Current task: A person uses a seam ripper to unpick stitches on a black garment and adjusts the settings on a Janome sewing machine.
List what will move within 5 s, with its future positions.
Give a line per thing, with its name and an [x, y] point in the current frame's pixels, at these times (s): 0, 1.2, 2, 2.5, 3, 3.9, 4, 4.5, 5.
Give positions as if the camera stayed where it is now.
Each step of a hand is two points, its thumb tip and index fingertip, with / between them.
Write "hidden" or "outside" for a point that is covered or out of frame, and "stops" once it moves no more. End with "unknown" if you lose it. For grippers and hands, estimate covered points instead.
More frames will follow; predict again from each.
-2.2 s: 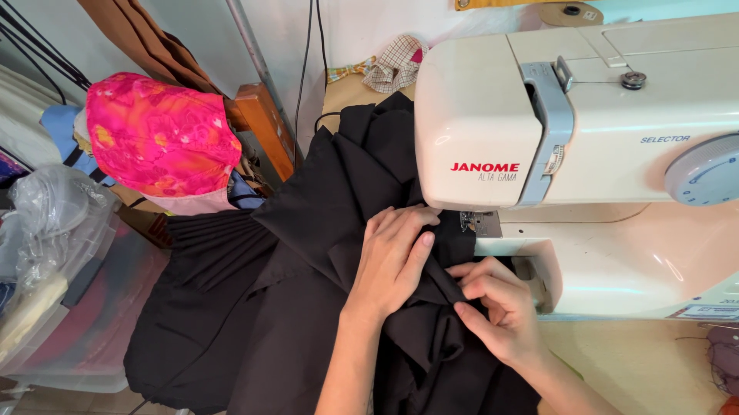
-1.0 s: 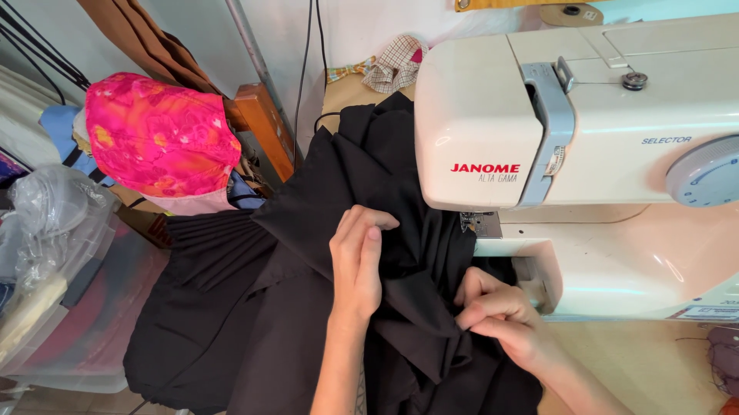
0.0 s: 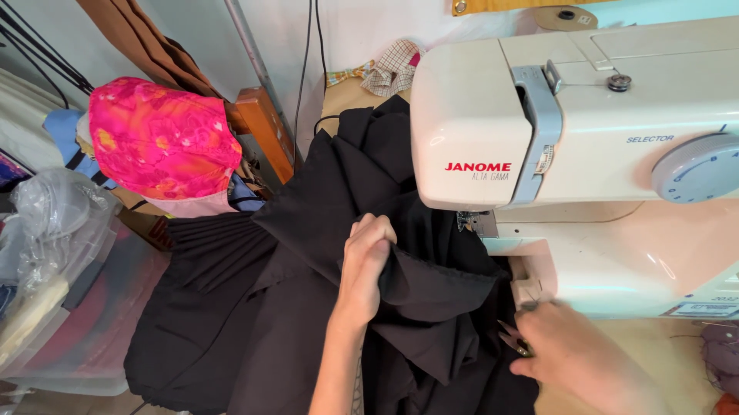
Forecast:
green thread snips: [523, 346] [478, 290] [475, 285] [544, 276] [568, 355] [584, 366] [583, 361] stops
left hand: [384, 237]/[382, 260] [435, 284]/[466, 254] [453, 299]/[476, 268] [411, 235]/[416, 252] [335, 215]/[326, 267] [452, 294]/[428, 295] [427, 291]/[412, 296] [395, 283]/[390, 260] [485, 346]/[502, 331]
right hand: [517, 368]/[536, 349] [481, 289]/[460, 291] [470, 293]/[484, 301] [550, 254]/[526, 263] [539, 331]/[554, 341] [564, 354]/[569, 366] [568, 350]/[569, 361] [514, 305]/[519, 299] [505, 282]/[470, 268]

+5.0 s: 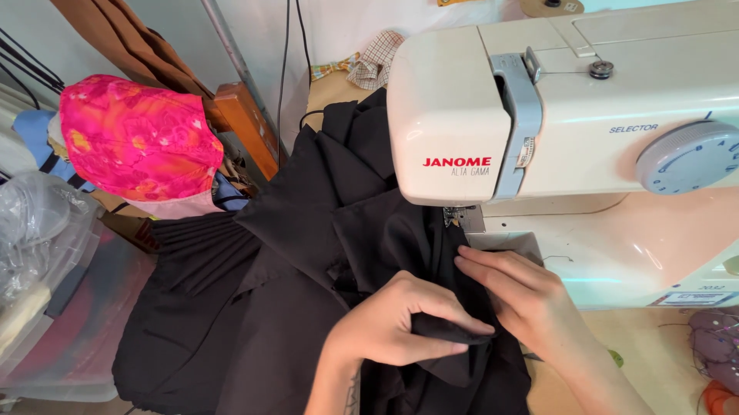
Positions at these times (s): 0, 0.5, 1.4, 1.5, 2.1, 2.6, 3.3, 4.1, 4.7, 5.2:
left hand: [472, 347]/[490, 331] [426, 289]/[436, 244] [386, 247]/[417, 230] [386, 251]/[409, 241] [422, 265]/[433, 232] [419, 260]/[429, 219] [408, 246]/[425, 205] [395, 261]/[418, 238] [387, 256]/[403, 239] [395, 258]/[417, 245]
right hand: [493, 279]/[457, 266] [480, 294]/[453, 285] [458, 302]/[465, 308] [463, 304]/[471, 311] [468, 321]/[474, 331] [468, 321]/[472, 329] [460, 307]/[464, 314] [452, 309]/[443, 302] [465, 325]/[458, 341] [472, 254]/[457, 269]

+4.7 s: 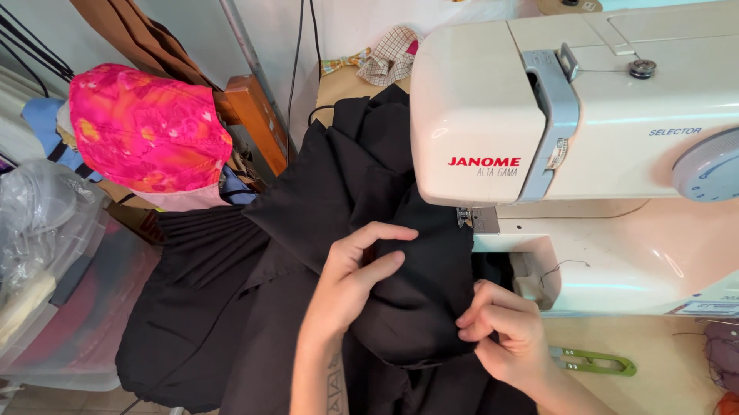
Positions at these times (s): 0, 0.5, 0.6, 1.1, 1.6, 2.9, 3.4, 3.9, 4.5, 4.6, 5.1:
left hand: [401, 254]/[417, 237] [408, 256]/[432, 243] [419, 262]/[438, 248] [429, 253]/[449, 227] [435, 256]/[445, 219] [427, 245]/[436, 220] [421, 230]/[428, 208] [403, 217]/[400, 203] [455, 278]/[455, 243] [458, 282]/[454, 240] [434, 258]/[446, 225]
right hand: [477, 326]/[471, 343] [486, 254]/[469, 269] [477, 245]/[470, 271] [465, 267]/[472, 293] [465, 276]/[479, 306] [466, 277]/[474, 300] [467, 273]/[482, 301] [463, 277]/[485, 303] [466, 273]/[471, 297] [468, 272]/[467, 294] [468, 266]/[473, 291]

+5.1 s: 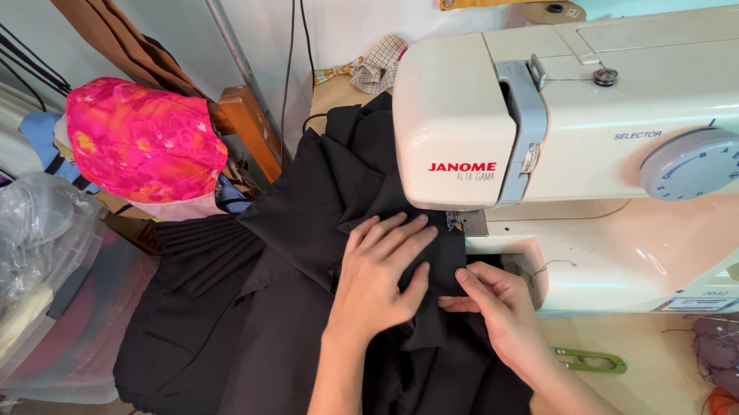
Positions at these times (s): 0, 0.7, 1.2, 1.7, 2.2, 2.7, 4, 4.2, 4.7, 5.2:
left hand: [423, 265]/[435, 232] [451, 301]/[449, 268] [414, 266]/[437, 251] [401, 248]/[435, 223] [432, 240]/[438, 223] [440, 241]/[438, 223] [421, 221]/[436, 208] [427, 224]/[432, 226] [414, 254]/[424, 219] [404, 270]/[414, 235]
right hand: [459, 272]/[464, 296] [457, 268]/[462, 297] [458, 265]/[475, 297] [457, 261]/[453, 283] [568, 244]/[551, 247] [735, 283]/[727, 282] [560, 252]/[553, 251] [519, 184]/[493, 170] [537, 152]/[498, 139] [434, 266]/[433, 268]

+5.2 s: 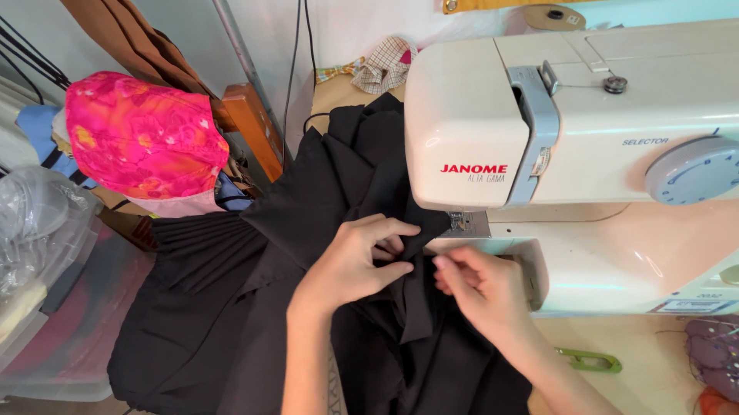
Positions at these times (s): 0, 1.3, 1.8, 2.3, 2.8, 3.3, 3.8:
left hand: [409, 268]/[420, 233] [423, 283]/[424, 252] [403, 267]/[431, 246] [417, 280]/[434, 245] [412, 267]/[432, 249] [420, 273]/[435, 254] [417, 274]/[434, 253]
right hand: [438, 264]/[437, 266] [439, 259]/[440, 279] [435, 266]/[437, 277] [429, 266]/[439, 285] [434, 264]/[442, 286] [436, 264]/[430, 275] [441, 263]/[445, 275]

